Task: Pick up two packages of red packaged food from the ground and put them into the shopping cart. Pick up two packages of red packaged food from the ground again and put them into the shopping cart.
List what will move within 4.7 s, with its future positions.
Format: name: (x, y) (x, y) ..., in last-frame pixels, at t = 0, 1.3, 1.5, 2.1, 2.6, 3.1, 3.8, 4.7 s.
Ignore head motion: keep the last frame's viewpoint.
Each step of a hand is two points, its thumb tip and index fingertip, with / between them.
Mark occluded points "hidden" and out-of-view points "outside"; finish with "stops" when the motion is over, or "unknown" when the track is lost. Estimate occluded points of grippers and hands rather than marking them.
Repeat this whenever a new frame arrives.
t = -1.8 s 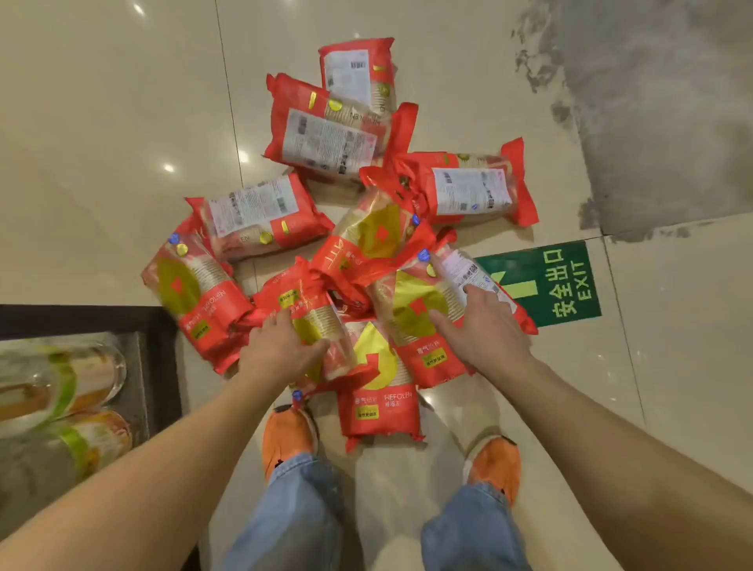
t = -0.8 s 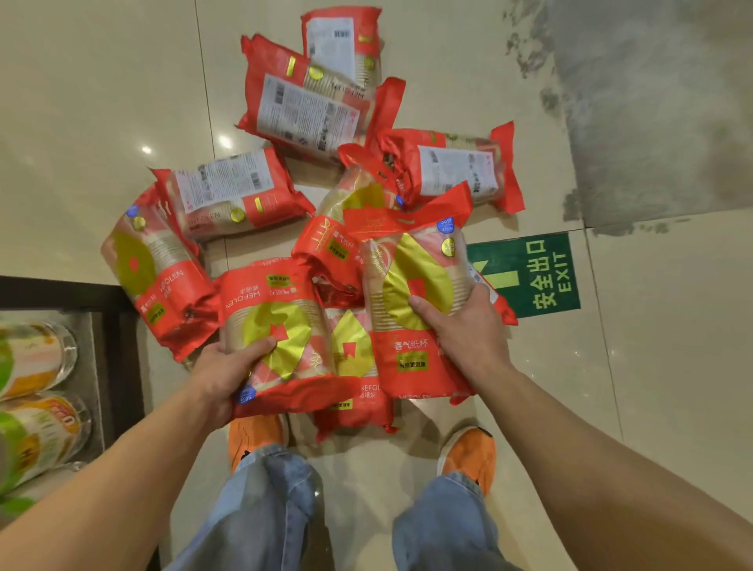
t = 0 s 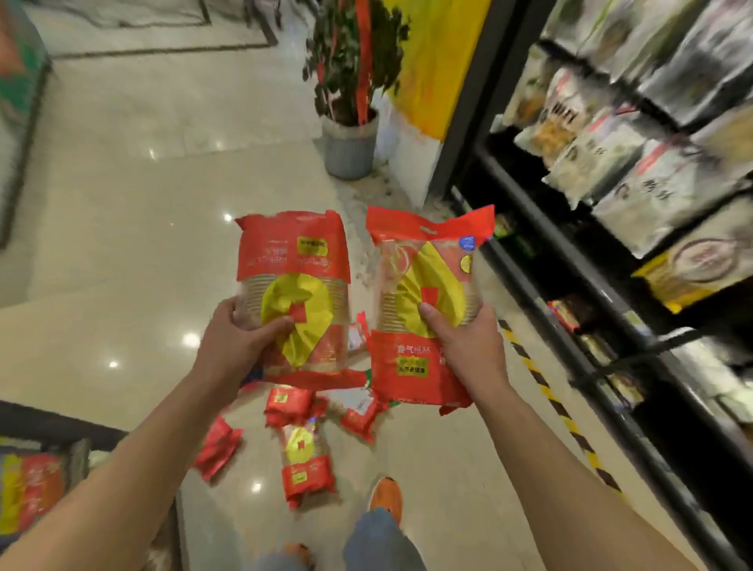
red pack of paper cups: (295, 299) hidden hidden hidden hidden outside hidden hidden
red pack of paper cups: (426, 308) hidden hidden hidden hidden outside hidden hidden

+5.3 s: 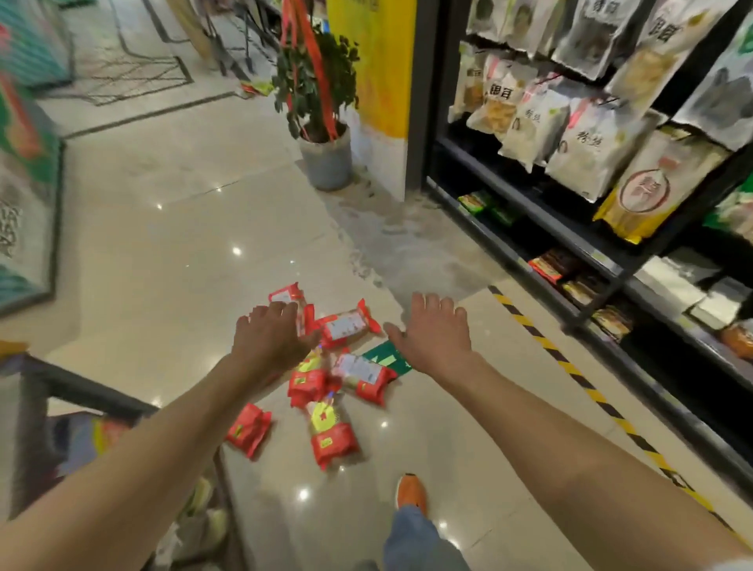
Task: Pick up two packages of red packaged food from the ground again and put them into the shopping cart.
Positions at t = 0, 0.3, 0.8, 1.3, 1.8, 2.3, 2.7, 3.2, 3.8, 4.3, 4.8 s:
red pack of paper cups: (309, 373) (309, 373) (309, 373) (309, 373) (307, 381) (304, 378) (293, 318) (284, 196) (466, 196) outside hidden
red pack of paper cups: (365, 376) (365, 376) (365, 376) (365, 376) (359, 380) (363, 378) (350, 314) (363, 190) (612, 300) hidden hidden
left hand: (321, 331)/(293, 305) (306, 317)/(276, 303) (274, 301)/(256, 295) (301, 335)/(291, 328) (306, 368)/(288, 373) (310, 360)/(292, 367) (298, 299)/(277, 305) (275, 172)/(250, 175) (473, 171)/(427, 154) unknown
right hand: (388, 322)/(419, 301) (363, 297)/(388, 278) (322, 284)/(346, 276) (335, 331)/(352, 324) (346, 366)/(363, 357) (350, 358)/(368, 361) (345, 286)/(361, 293) (361, 148)/(387, 164) (701, 233)/(739, 277) unknown

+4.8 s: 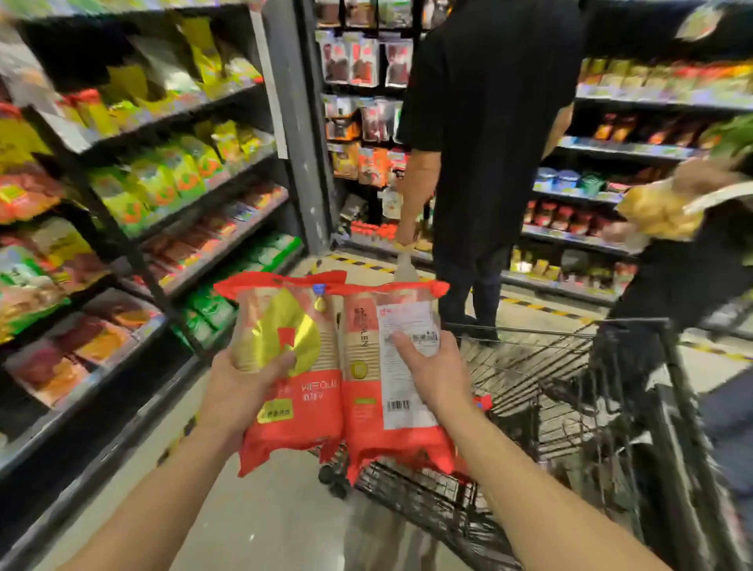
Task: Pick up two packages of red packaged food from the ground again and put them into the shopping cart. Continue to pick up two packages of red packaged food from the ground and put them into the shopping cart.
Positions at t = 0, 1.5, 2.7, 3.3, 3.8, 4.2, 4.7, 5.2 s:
red pack of paper cups: (291, 367) (410, 401) hidden hidden hidden hidden hidden hidden
red pack of paper cups: (395, 377) (462, 429) hidden hidden hidden hidden hidden hidden
left hand: (297, 359)/(274, 360) (417, 396)/(395, 389) unknown
right hand: (394, 329)/(419, 335) (465, 397)/(491, 415) outside unknown

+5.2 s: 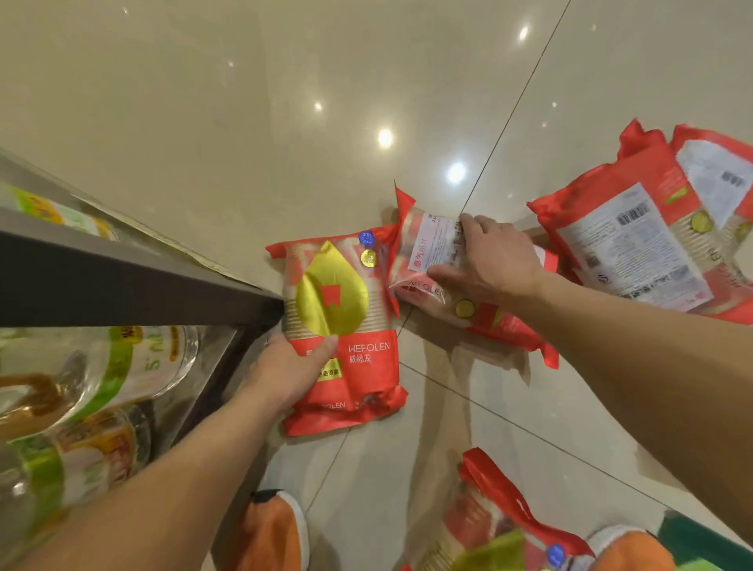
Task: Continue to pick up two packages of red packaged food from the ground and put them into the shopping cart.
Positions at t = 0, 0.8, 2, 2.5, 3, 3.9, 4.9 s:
red pack of paper cups: (338, 327) (398, 288) hidden hidden hidden hidden hidden
red pack of paper cups: (468, 277) outside hidden hidden hidden hidden hidden
left hand: (339, 335)/(305, 330) (419, 302)/(257, 253) unknown

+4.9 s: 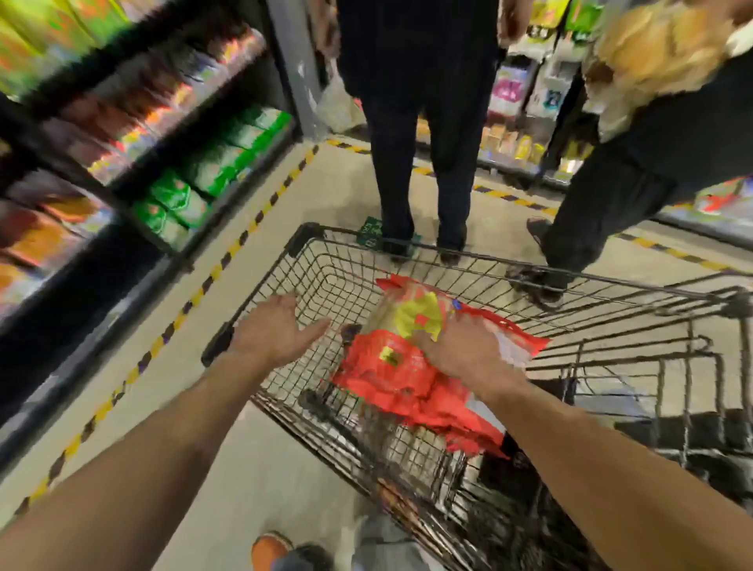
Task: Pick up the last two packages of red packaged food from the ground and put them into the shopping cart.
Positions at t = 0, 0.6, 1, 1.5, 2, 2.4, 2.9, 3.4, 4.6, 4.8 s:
left hand: (330, 312)/(290, 286) outside unknown
right hand: (415, 328)/(450, 317) outside unknown

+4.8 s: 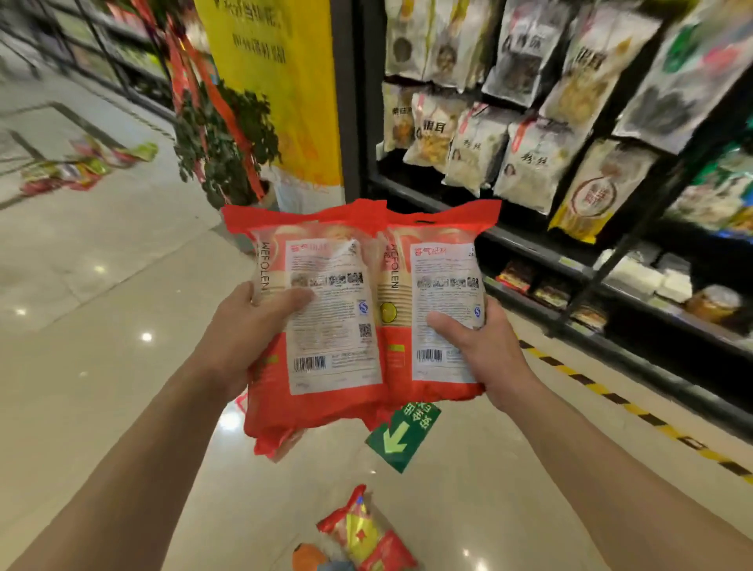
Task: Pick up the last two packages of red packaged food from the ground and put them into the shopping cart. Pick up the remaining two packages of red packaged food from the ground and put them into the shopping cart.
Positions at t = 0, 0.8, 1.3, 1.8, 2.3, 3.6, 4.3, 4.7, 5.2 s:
red pack of paper cups: (318, 324) outside hidden hidden hidden hidden hidden hidden hidden
red pack of paper cups: (435, 306) outside hidden hidden hidden hidden hidden hidden hidden
left hand: (310, 299)/(306, 288) outside unknown

